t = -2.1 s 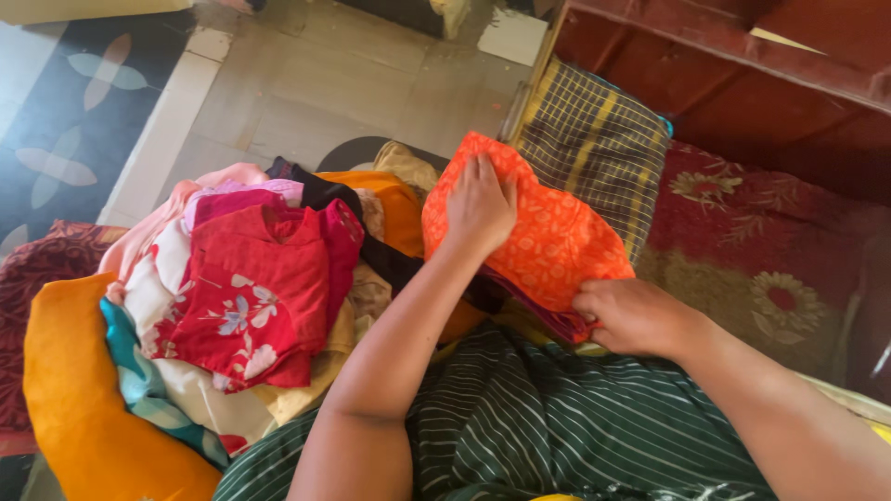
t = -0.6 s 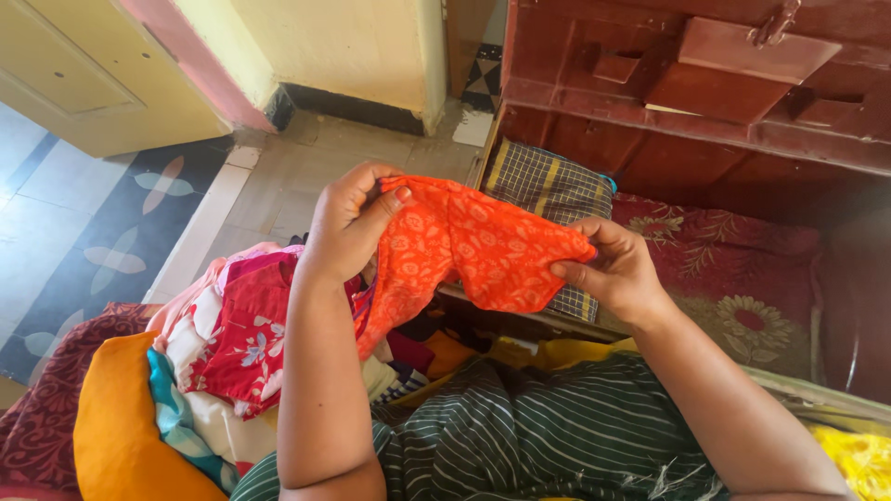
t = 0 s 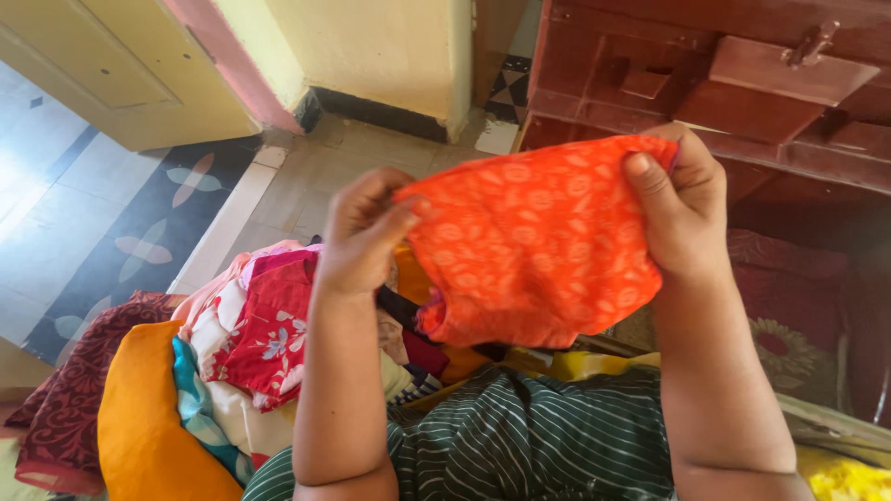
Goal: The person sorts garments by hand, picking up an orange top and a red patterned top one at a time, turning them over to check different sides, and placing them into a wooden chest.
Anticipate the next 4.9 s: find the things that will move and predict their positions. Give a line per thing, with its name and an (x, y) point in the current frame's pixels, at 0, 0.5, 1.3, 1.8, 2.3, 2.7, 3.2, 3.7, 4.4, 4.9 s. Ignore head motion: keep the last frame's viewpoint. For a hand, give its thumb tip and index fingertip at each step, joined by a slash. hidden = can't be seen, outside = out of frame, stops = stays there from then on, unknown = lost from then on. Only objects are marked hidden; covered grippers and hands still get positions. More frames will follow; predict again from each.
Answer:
orange patterned top: (536, 244) (551, 232) (570, 241) (593, 258) (529, 292) (561, 255) (588, 236) (586, 232) (605, 182) (608, 192)
left hand: (417, 207)/(415, 194) (448, 192)/(467, 186) (461, 221)/(473, 189) (543, 268)/(557, 266) (515, 242)/(531, 243) (467, 206)/(484, 211) (505, 257)/(504, 232) (493, 234)/(495, 217) (508, 199)/(503, 179) (518, 210)/(508, 175)
right hand: (634, 154)/(632, 167) (648, 146)/(634, 142) (666, 164)/(652, 162) (671, 143)/(684, 132) (526, 274)/(525, 203) (576, 208)/(575, 217) (631, 176)/(612, 168) (634, 168)/(617, 159) (656, 165)/(640, 154) (668, 162)/(652, 168)

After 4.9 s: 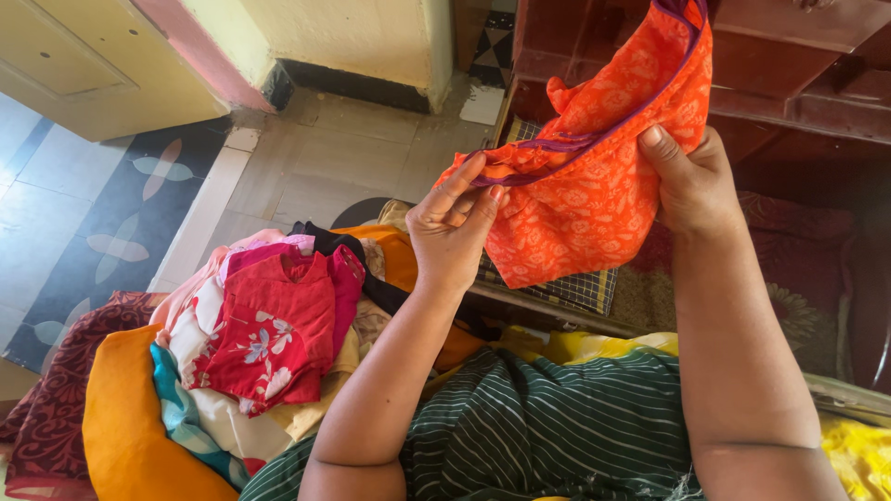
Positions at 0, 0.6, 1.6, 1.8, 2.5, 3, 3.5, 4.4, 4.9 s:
orange patterned top: (592, 170) (592, 170) (618, 217) (608, 199) (571, 188) (567, 195) (542, 211) (543, 206) (544, 204)
left hand: (496, 194)/(482, 157) (491, 195)/(479, 155) (516, 242)/(523, 237) (543, 248)/(529, 226) (594, 259)/(595, 241) (557, 227)/(567, 217) (596, 269)/(605, 241) (594, 278)/(610, 252) (592, 275)/(611, 243)
right hand: (656, 133)/(640, 140) (655, 136)/(642, 145) (661, 146)/(642, 137) (636, 155)/(621, 146) (628, 172)/(604, 160) (609, 182)/(585, 172) (590, 203)/(560, 204) (598, 207)/(564, 194) (598, 203)/(568, 191)

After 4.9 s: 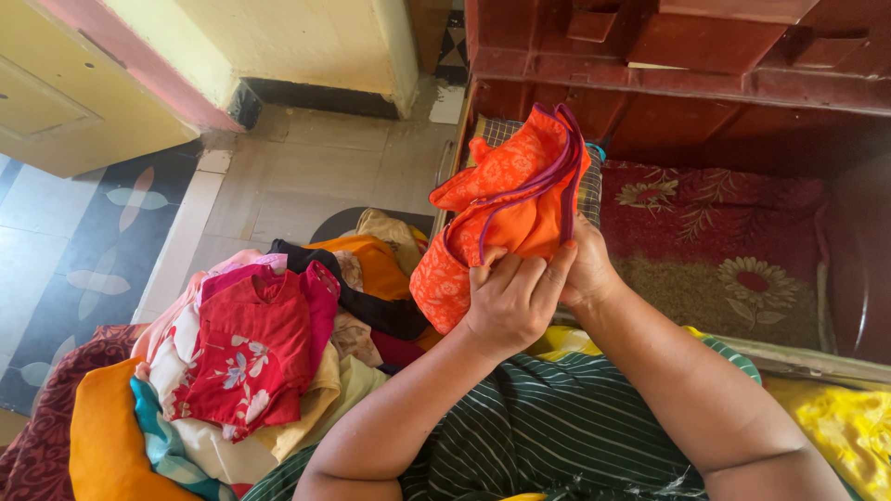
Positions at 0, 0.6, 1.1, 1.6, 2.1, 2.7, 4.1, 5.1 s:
orange patterned top: (504, 206) (534, 181) (536, 226) (527, 228) (518, 229) (563, 166) (492, 232) (403, 291)
red floral top: (246, 348) (246, 348) (246, 348) (246, 348) (246, 348) (246, 348) (233, 303) (382, 295)
left hand: (553, 274)/(568, 242) (526, 251)/(529, 199) (449, 267)/(446, 259) (449, 276)/(456, 267) (445, 274)/(444, 267) (370, 223)/(359, 212) (207, 322)/(216, 321) (435, 373)/(442, 337)
right hand: (559, 201)/(530, 191) (564, 185)/(539, 180) (583, 170)/(555, 177) (585, 168)/(556, 176) (582, 170)/(554, 180) (638, 134)/(632, 123) (514, 276)/(513, 266) (474, 248)/(410, 265)

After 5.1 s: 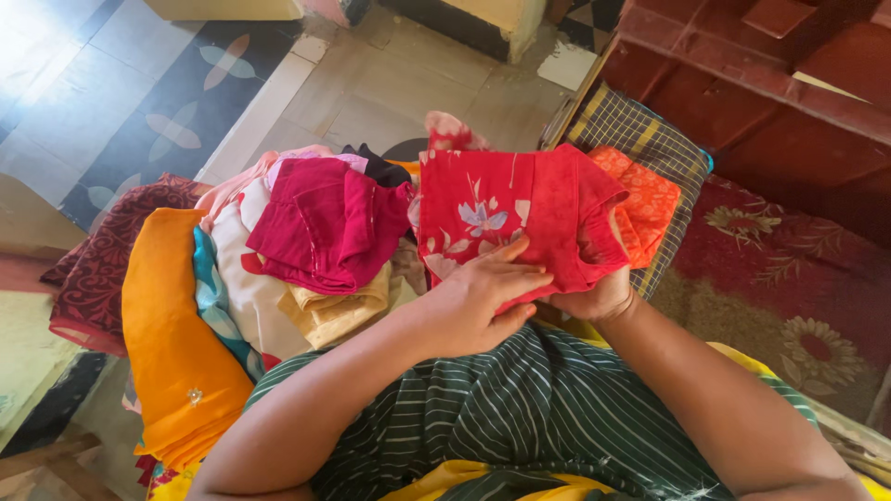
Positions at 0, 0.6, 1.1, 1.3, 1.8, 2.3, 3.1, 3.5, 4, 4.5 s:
red floral top: (515, 220) (520, 273) (527, 242) (538, 254) (515, 291) (468, 261) (590, 168) (605, 174) (602, 160) (595, 166)
left hand: (528, 316)/(546, 283) (498, 296)/(487, 195) (491, 266)/(484, 241) (507, 296)/(513, 274) (501, 278)/(489, 249) (507, 184)/(495, 190) (306, 56)/(313, 34) (354, 48)/(350, 30) (363, 44)/(365, 23) (374, 94)/(389, 53)
right hand: (604, 203)/(527, 203) (586, 220)/(520, 208) (573, 205)/(519, 203) (546, 262)/(525, 212) (613, 207)/(512, 235) (517, 241)/(508, 214) (857, 73)/(857, 84) (869, 99)/outside (857, 96)/(872, 92) (852, 84)/(881, 76)

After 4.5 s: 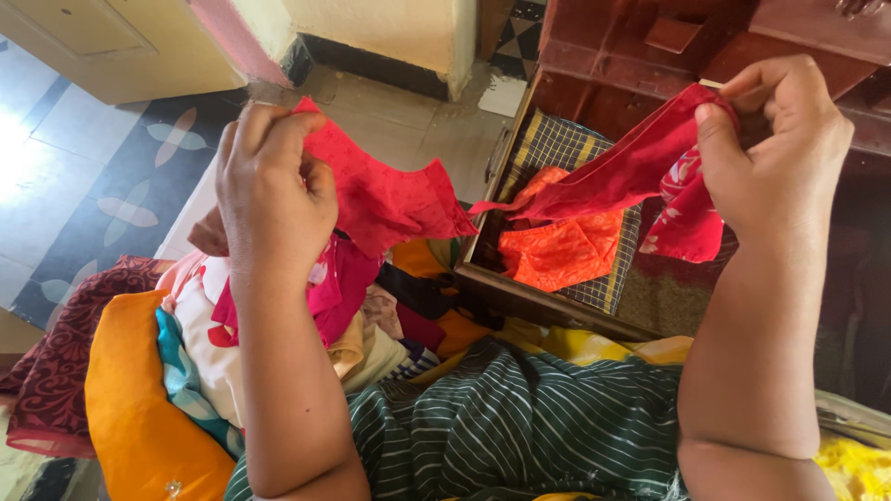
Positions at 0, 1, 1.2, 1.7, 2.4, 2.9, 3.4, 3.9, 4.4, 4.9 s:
red floral top: (501, 206) (511, 192) (507, 206) (507, 165) (499, 307) (500, 299) (501, 247) (498, 234) (473, 263) (483, 239)
left hand: (307, 163)/(314, 127) (313, 153)/(346, 114) (316, 150)/(343, 112) (334, 149)/(345, 87) (437, 220)/(481, 169) (505, 229)/(505, 210) (462, 244)/(419, 238) (432, 211)/(407, 215) (384, 200)/(389, 181) (390, 170)/(394, 155)
right hand: (709, 108)/(727, 100) (775, 129)/(732, 134) (764, 123)/(725, 123) (710, 126)/(688, 98) (535, 285)/(532, 271) (539, 218)/(546, 202) (558, 184)/(571, 170) (581, 167)/(592, 159) (601, 258)/(607, 204) (563, 243)/(584, 219)

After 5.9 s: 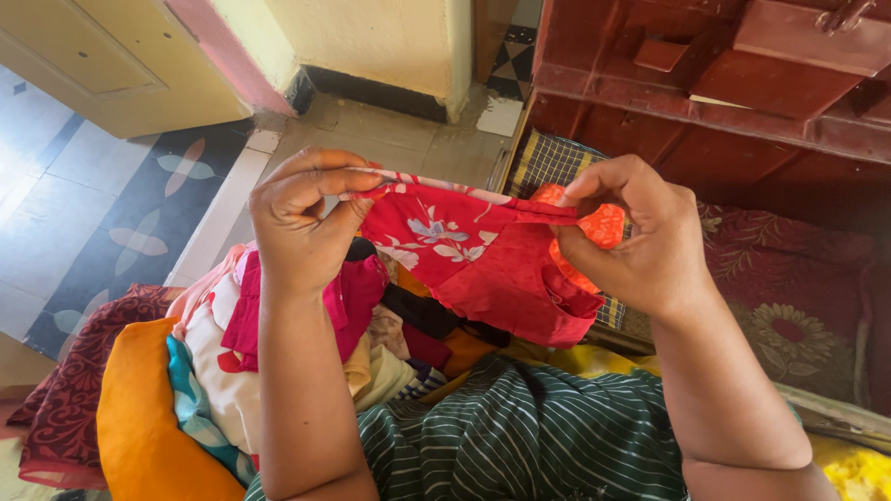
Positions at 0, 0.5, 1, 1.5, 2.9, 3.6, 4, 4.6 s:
orange patterned top: (588, 230) (588, 230) (588, 230) (588, 230) (588, 230) (588, 230) (588, 230) (561, 258)
red floral top: (480, 250) (491, 252) (500, 264) (529, 259) (568, 206) (517, 215) (511, 234) (623, 147)
left hand: (371, 187)/(371, 181) (398, 203)/(401, 188) (431, 222)/(424, 172) (438, 181)/(510, 176) (481, 239)/(479, 203) (478, 202)/(494, 183) (431, 174)/(471, 143) (531, 280)/(527, 251)
right hand: (566, 224)/(582, 190) (584, 200)/(579, 147) (578, 219)/(575, 196) (597, 179)/(599, 173) (642, 148)/(646, 114) (605, 159)/(625, 115) (521, 242)/(513, 164) (665, 124)/(650, 135)

